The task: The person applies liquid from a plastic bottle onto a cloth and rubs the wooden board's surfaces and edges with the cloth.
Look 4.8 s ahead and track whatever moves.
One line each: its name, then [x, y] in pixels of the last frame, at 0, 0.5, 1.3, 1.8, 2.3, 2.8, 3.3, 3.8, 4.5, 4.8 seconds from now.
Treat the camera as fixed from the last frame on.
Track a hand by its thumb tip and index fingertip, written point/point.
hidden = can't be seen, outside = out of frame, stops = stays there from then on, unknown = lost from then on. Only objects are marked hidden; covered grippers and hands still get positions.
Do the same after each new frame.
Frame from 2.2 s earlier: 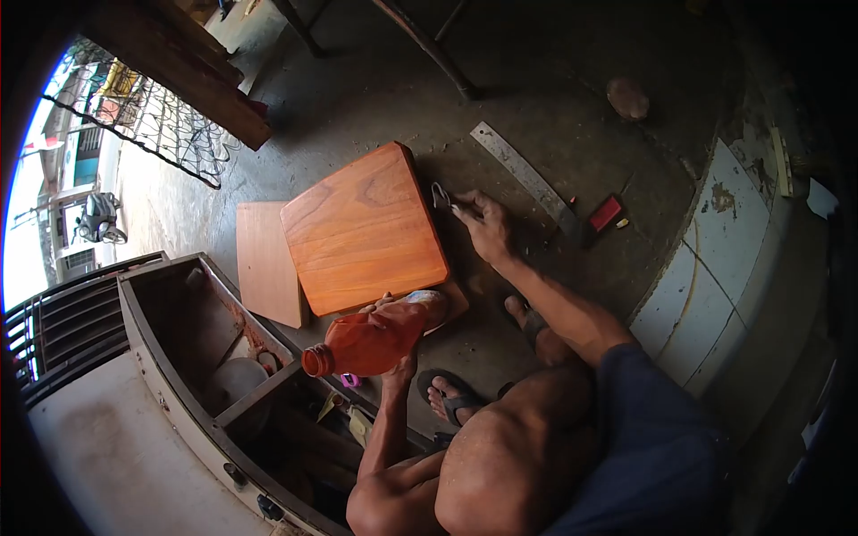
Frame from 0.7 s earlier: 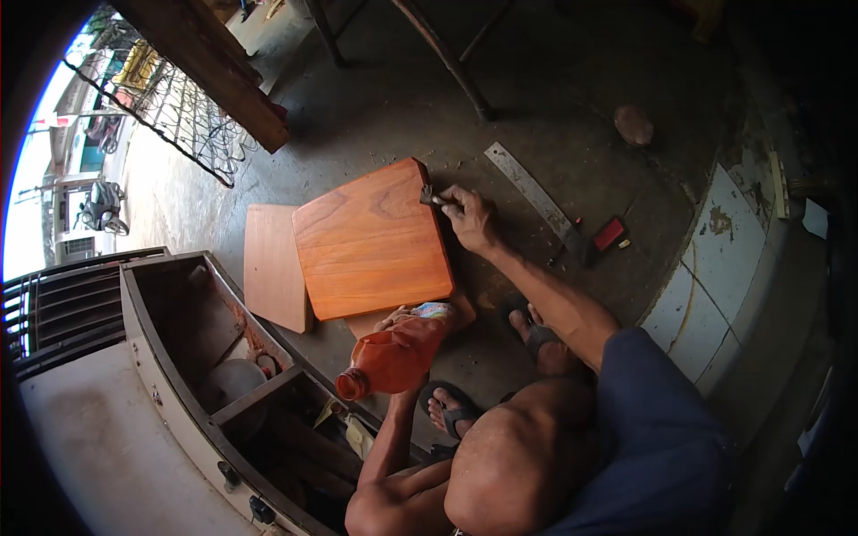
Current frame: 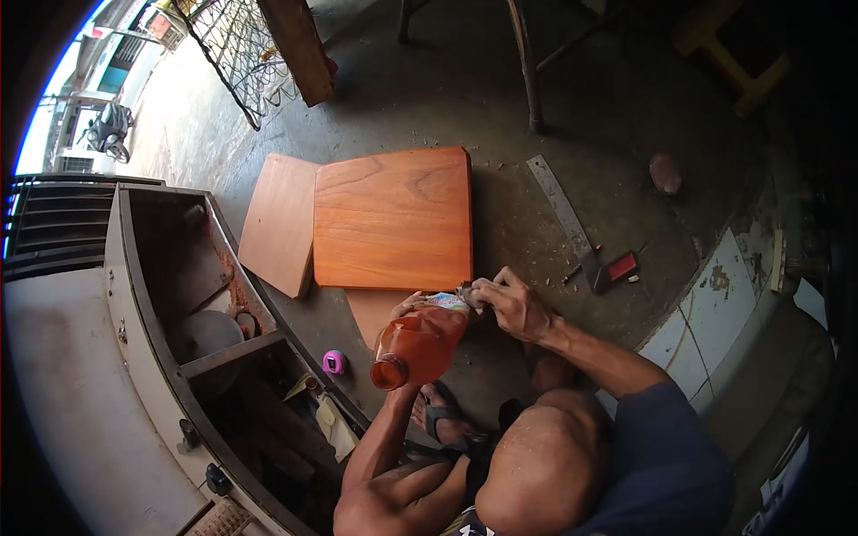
plastic bottle of orange liquid: [420, 343] [321, 359] [370, 328] [386, 317] [396, 358] [425, 311] [381, 331] [366, 330] [379, 305] [379, 308]
small folded cloth: [469, 293] [324, 270] [475, 283] [386, 285] [508, 280] [455, 279] [485, 158] [491, 252] [478, 144] [502, 287]
left hand: [460, 478]/[475, 453] [406, 459]/[399, 437] [391, 330]/[358, 310] [369, 346]/[340, 323] [374, 373]/[377, 336] [418, 336]/[392, 304] [421, 329]/[401, 307] [417, 330]/[401, 308] [436, 305]/[411, 280] [436, 302]/[418, 282]
right hand: [496, 299]/[480, 297] [333, 255]/[323, 265] [501, 275]/[473, 276] [427, 291]/[389, 274] [510, 302]/[499, 277] [488, 294]/[466, 267] [488, 164]/[484, 152] [501, 265]/[495, 250] [489, 154]/[484, 145] [510, 284]/[503, 270]

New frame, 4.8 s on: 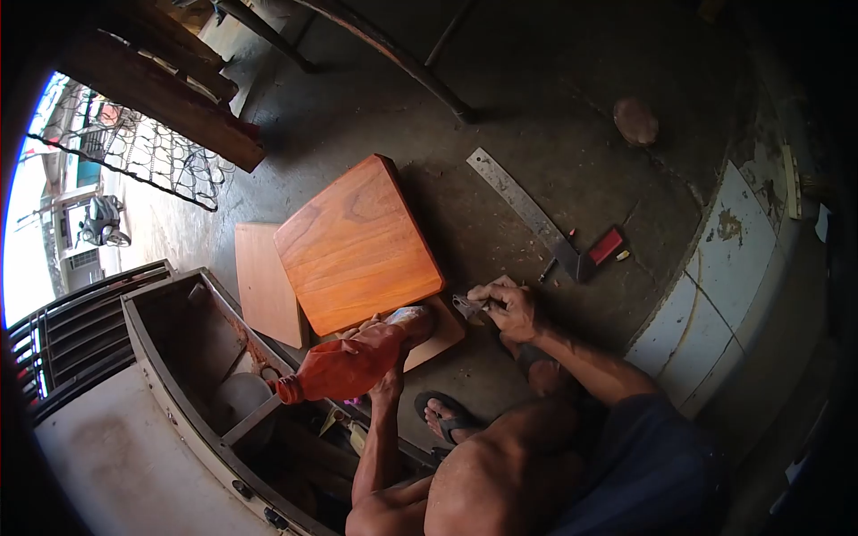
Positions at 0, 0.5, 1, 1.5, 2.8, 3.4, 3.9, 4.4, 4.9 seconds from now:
plastic bottle of orange liquid: [354, 360] [356, 362] [356, 362] [359, 361] [362, 366] [329, 389] [265, 386] [271, 387] [340, 368]
small folded cloth: [469, 307] [430, 223] [408, 177] [423, 217] [390, 167] [468, 259] [456, 264] [433, 292] [316, 366]
left hand: [405, 341]/[385, 325] [408, 342]/[381, 326] [410, 345]/[373, 323] [408, 340]/[374, 322] [407, 344]/[372, 326] [362, 361]/[341, 352] [283, 363]/[278, 353] [298, 368]/[288, 359] [339, 388]/[304, 378]
right hand: [479, 300]/[466, 291] [448, 233]/[441, 220] [422, 192]/[415, 183] [431, 212]/[425, 207] [398, 172]/[400, 167] [464, 271]/[464, 269] [453, 274]/[455, 274] [442, 290]/[431, 279] [360, 368]/[322, 358]

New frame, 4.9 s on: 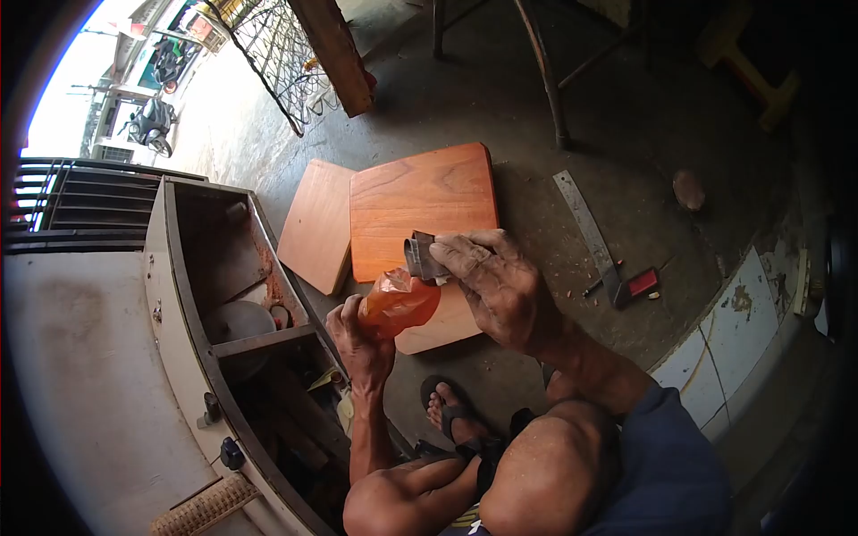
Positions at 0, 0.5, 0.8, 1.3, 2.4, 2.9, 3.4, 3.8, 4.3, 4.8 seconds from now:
plastic bottle of orange liquid: [397, 303] [416, 316] [432, 309] [413, 295] [302, 294] stops
small folded cloth: [426, 256] [483, 255] [477, 249] [514, 247] [509, 262] [507, 257] [508, 241] [505, 236] [507, 250] [506, 234]
left hand: [383, 325]/[359, 298] [380, 350]/[377, 308] [415, 342]/[389, 310] [435, 323]/[400, 292] [319, 279]/[337, 270] [341, 280]/[337, 267] [345, 287]/[328, 274] [338, 283]/[332, 276] [333, 289]/[316, 281] [336, 286]/[319, 277]
right hand: [463, 275]/[446, 244] [504, 272]/[493, 251] [501, 261]/[486, 240] [531, 253]/[517, 242] [517, 263]/[515, 266] [514, 258]/[510, 264] [516, 246]/[511, 244] [518, 246]/[516, 241] [516, 257]/[514, 255] [517, 235]/[516, 240]

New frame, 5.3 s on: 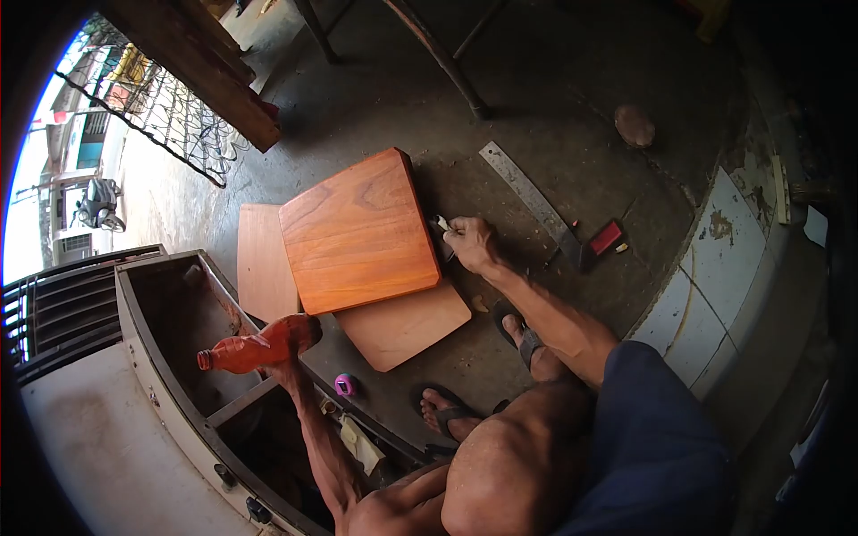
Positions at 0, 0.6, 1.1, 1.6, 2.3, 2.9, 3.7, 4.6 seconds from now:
plastic bottle of orange liquid: [260, 347] [268, 340] [283, 335] [288, 327] [321, 351] [324, 350] [338, 352] [394, 323]
small folded cloth: [442, 230] [429, 215] [421, 143] [467, 249] [468, 231] [488, 216] [463, 201] [422, 254]
left hand: [292, 333]/[274, 327] [303, 335]/[286, 325] [308, 345]/[294, 324] [320, 348]/[307, 324] [351, 371]/[339, 345] [356, 372]/[342, 346] [371, 377]/[355, 349] [394, 364]/[362, 331]
right hand: [449, 230]/[453, 236] [439, 222]/[433, 214] [428, 150]/[428, 143] [480, 257]/[477, 250] [479, 244]/[476, 241] [487, 234]/[486, 228] [477, 217]/[477, 216] [449, 265]/[429, 246]

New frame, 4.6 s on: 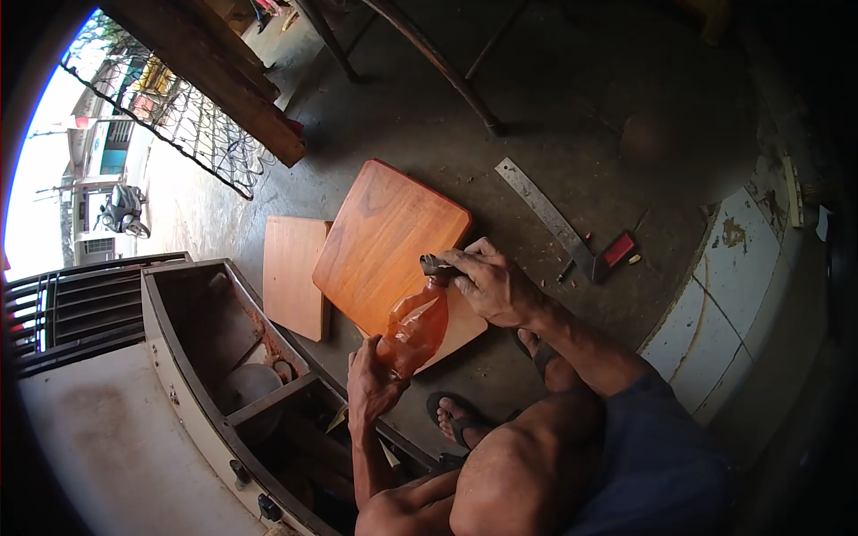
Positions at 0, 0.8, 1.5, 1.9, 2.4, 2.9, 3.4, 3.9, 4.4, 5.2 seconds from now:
plastic bottle of orange liquid: [412, 331] [412, 334] [338, 373] [329, 379] [331, 377] [330, 375] [350, 366] [346, 357] [343, 356] [401, 319]
small folded cloth: [437, 265] [439, 273] [498, 223] [479, 234] [491, 205] [487, 227] [443, 250] [423, 191] [417, 165] [410, 258]
left hand: [411, 370]/[381, 338] [407, 369]/[376, 342] [382, 367]/[367, 356] [359, 368]/[346, 362] [366, 368]/[356, 361] [367, 362]/[352, 355] [393, 360]/[373, 346] [388, 347]/[366, 338] [387, 347]/[366, 338] [399, 353]/[365, 331]
right hand: [462, 275]/[443, 257] [464, 285]/[443, 263] [502, 230]/[495, 217] [486, 242]/[480, 226] [496, 215]/[493, 204] [494, 234]/[490, 222] [457, 256]/[450, 243] [436, 198]/[428, 188] [427, 175]/[423, 168] [449, 275]/[422, 248]

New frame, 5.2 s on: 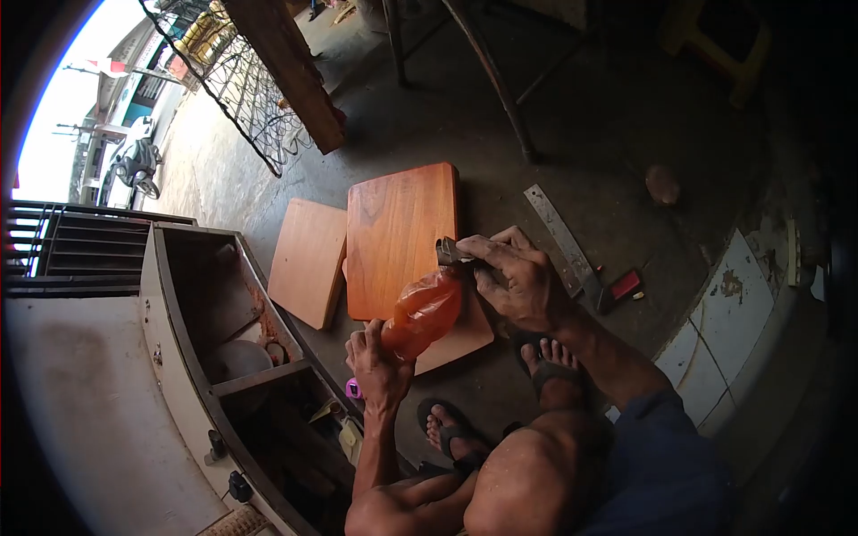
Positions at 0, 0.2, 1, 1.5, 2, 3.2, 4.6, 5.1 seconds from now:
plastic bottle of orange liquid: [422, 312] [417, 319] [423, 333] [293, 438] [307, 442] [343, 428] stops
small folded cloth: [452, 251] [456, 259] [418, 291] [460, 262] [482, 249] [466, 239] [407, 229] [366, 374]
orange-stained wooden board: [401, 239] [401, 239] [401, 239] [401, 239] [401, 239] [397, 256] [372, 267] [370, 263]
left hand: [409, 348]/[382, 320] [394, 355]/[375, 324] [405, 367]/[382, 341] [407, 513]/[404, 516] [392, 505]/[391, 508] [384, 330]/[394, 308] [347, 340]/[368, 315] [348, 331]/[365, 306]
right hand: [484, 273]/[466, 243] [482, 282]/[468, 253] [458, 307]/[428, 282] [469, 270]/[458, 251] [489, 257]/[481, 243] [470, 246]/[458, 246] [429, 233]/[413, 219] [398, 372]/[368, 365]

